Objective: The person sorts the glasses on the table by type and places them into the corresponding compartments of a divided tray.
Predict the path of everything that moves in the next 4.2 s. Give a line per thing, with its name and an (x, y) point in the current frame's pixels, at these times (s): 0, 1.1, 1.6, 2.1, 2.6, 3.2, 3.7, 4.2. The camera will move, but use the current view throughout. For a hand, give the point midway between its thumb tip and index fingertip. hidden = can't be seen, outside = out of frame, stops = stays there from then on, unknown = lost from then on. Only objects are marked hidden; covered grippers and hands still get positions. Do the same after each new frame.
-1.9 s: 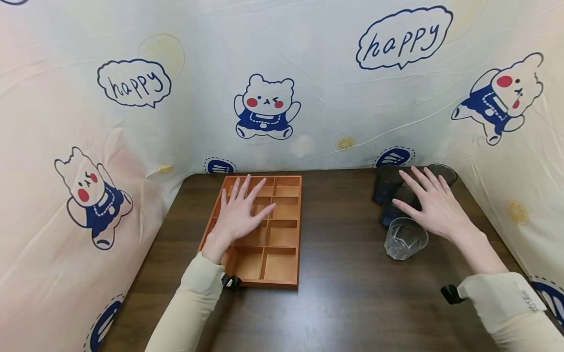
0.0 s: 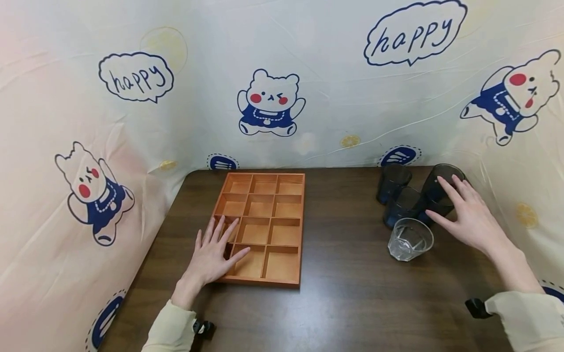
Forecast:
right hand: (426, 194) (440, 191) (445, 195) (440, 204) (433, 205) (436, 202) (429, 201) (429, 204)

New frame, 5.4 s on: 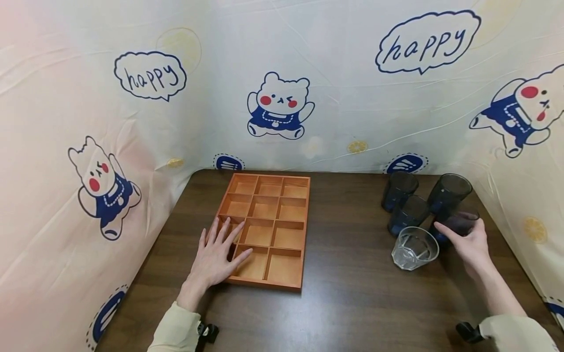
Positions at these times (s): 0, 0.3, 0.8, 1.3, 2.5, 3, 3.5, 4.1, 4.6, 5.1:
dark smoky tumbler glass: (453, 227) (452, 226) (453, 228) (457, 227) hidden hidden hidden (418, 196) (399, 197) (379, 197)

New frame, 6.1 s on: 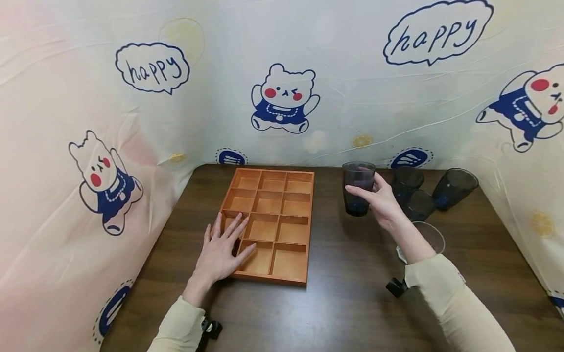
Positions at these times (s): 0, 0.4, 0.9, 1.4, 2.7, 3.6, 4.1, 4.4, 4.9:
dark smoky tumbler glass: (358, 188) (352, 189) (345, 184) (337, 181) (318, 173) (304, 170) stops
right hand: (345, 179) (339, 179) (332, 175) (325, 172) (306, 164) (293, 162) stops

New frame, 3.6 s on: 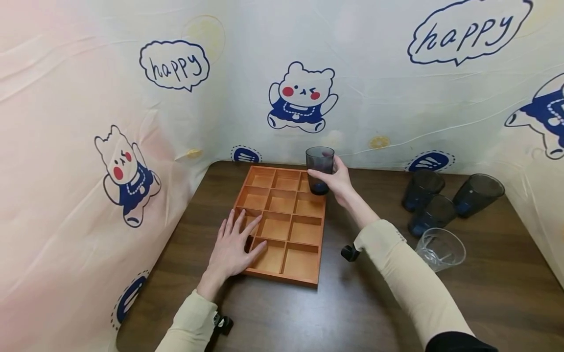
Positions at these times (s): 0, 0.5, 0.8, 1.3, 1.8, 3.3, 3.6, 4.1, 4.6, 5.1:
right hand: (309, 162) (307, 163) (307, 164) (306, 163) (305, 167) (307, 172) (306, 172) (306, 171) (309, 173) (315, 177)

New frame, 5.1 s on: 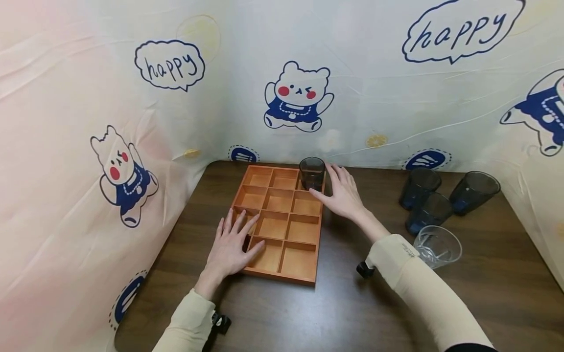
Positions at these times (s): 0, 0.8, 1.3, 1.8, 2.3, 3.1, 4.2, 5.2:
right hand: (311, 176) (321, 182) (333, 181) (352, 180) (376, 182) (415, 183) (467, 179) (477, 181)

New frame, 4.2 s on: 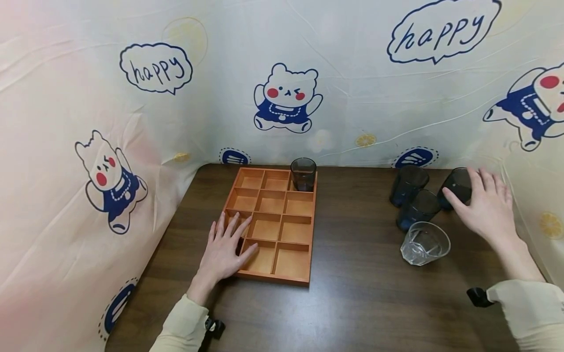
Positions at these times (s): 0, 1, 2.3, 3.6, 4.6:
right hand: (453, 175) (462, 178) (454, 180) (451, 182) (453, 189)

